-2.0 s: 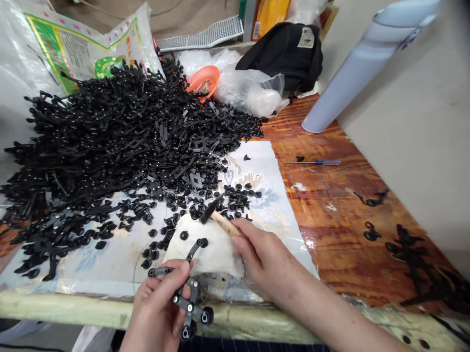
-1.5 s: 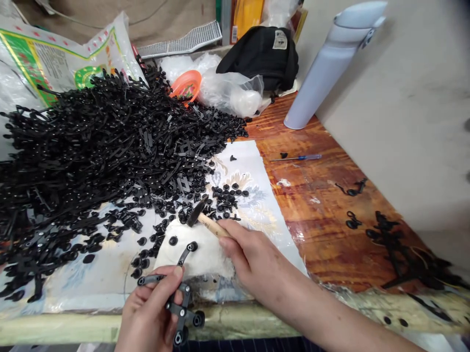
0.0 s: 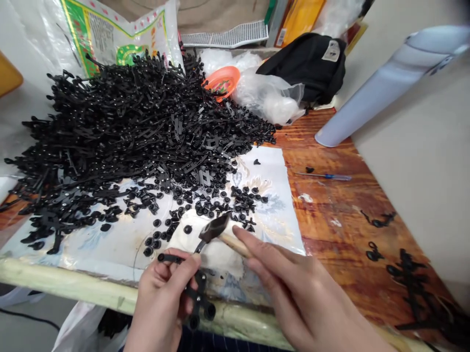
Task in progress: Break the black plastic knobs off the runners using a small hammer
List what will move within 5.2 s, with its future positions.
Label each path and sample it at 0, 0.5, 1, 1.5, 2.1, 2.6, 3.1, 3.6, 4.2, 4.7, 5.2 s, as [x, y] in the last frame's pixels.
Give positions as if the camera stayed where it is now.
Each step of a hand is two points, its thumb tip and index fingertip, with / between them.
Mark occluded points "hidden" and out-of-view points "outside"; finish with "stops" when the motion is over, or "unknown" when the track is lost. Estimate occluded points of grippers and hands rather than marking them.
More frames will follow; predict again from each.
small wooden-handled hammer: [235, 243] [246, 219] [209, 222] [207, 223] [232, 251] [235, 242] [230, 249] [182, 221] [228, 223] [223, 226] [223, 226]
black plastic hinged runner: [192, 289] [189, 289] [189, 282] [191, 284] [193, 289] [191, 290] [191, 290] [183, 276] [194, 280] [191, 279] [195, 277]
left hand: [203, 253]/[190, 268] [201, 252]/[184, 263] [196, 253]/[184, 259] [199, 253]/[185, 259] [201, 252]/[187, 265] [196, 251]/[187, 267] [197, 251]/[190, 264] [179, 263]/[168, 293] [196, 254]/[185, 283] [195, 252]/[184, 281] [201, 252]/[182, 279]
right hand: [260, 270]/[235, 231] [245, 239]/[237, 236] [219, 245]/[217, 245] [219, 244]/[216, 245] [258, 261]/[226, 234] [263, 264]/[233, 227] [256, 270]/[232, 233] [194, 231]/[191, 236] [228, 240]/[229, 245] [231, 241]/[230, 244] [229, 239]/[226, 236]

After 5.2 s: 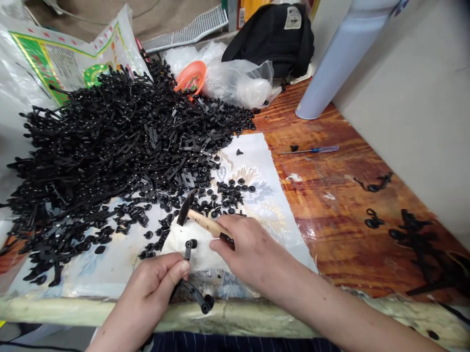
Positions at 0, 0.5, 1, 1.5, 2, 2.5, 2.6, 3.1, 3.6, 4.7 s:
small wooden-handled hammer: [210, 226] [213, 227] [193, 225] [186, 228] [186, 228] [187, 225] [186, 225] [186, 228] [182, 229] [191, 225]
black plastic hinged runner: [187, 284] [186, 285] [184, 284] [182, 285] [182, 283] [181, 283] [179, 283] [178, 287] [176, 288] [181, 288]
right hand: [217, 237]/[214, 236] [228, 240]/[205, 219] [204, 246]/[199, 241] [198, 250]/[194, 247] [198, 249]/[194, 247] [203, 248]/[198, 248] [203, 248]/[197, 247] [198, 253]/[192, 247] [197, 253]/[190, 248] [196, 250]/[195, 244]

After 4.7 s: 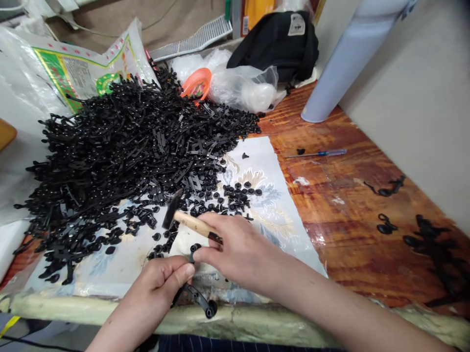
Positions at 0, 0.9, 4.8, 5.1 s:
small wooden-handled hammer: [200, 227] [248, 249] [315, 203] [315, 203]
right hand: [205, 252]/[204, 246] [239, 266]/[203, 236] [208, 242]/[224, 261] [223, 200]/[228, 189]

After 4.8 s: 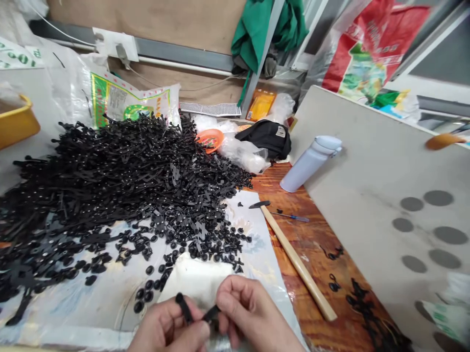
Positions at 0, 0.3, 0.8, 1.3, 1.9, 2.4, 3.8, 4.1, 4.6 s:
small wooden-handled hammer: [295, 259] [295, 259] [295, 259] [295, 259] [295, 259] [280, 234] [268, 290] [263, 298] [264, 301]
black plastic hinged runner: [193, 321] [184, 323] [168, 327] [164, 333] [161, 339] [177, 346] outside stops
right hand: [220, 280]/[225, 303] [222, 241]/[226, 231] [190, 280]/[191, 274] [213, 273]/[210, 277] [210, 311]/[194, 312] [277, 234]/[279, 232] [279, 315]/[272, 319] [278, 324]/[265, 305] [278, 328]/[262, 301]

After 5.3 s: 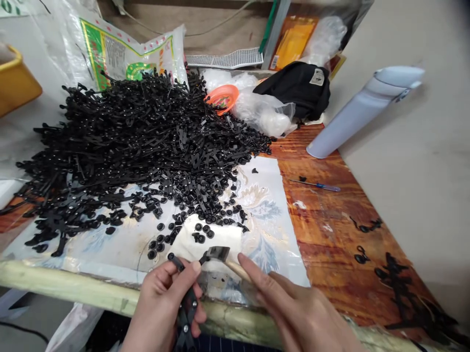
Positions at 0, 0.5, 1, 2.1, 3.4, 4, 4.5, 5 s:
small wooden-handled hammer: [239, 270] [236, 273] [260, 263] [264, 252] [238, 234] [263, 227] [266, 227] [272, 228]
black plastic hinged runner: [187, 301] [190, 296] [195, 277] [197, 262] hidden [201, 258] stops
left hand: [206, 258]/[197, 275] [206, 258]/[196, 284] [202, 271]/[191, 298] [206, 244]/[191, 272] unknown
right hand: [273, 301]/[245, 256] [267, 298]/[245, 255] [274, 284]/[254, 249] [274, 279]/[254, 246] [264, 264]/[238, 228] [274, 258]/[254, 222] [274, 260]/[253, 223] [273, 260]/[250, 224]

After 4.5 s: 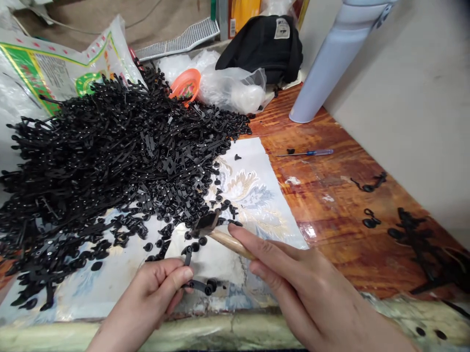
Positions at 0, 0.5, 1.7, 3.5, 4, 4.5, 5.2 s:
small wooden-handled hammer: [231, 243] [231, 244] [213, 250] [231, 242] [199, 241] [225, 231] [227, 231]
black plastic hinged runner: [189, 282] [189, 281] [189, 281] [179, 301] [187, 297] [190, 299] [200, 298]
left hand: [200, 261]/[181, 297] [196, 260]/[174, 295] [193, 262]/[183, 293] [183, 278]/[186, 277] [186, 273]/[183, 303] [196, 270]/[183, 307] [202, 272]/[194, 300]
right hand: [264, 265]/[232, 229] [264, 265]/[229, 230] [250, 267]/[213, 236] [213, 272]/[217, 262] [211, 260]/[208, 268] [233, 240]/[241, 260] [235, 242]/[240, 258]

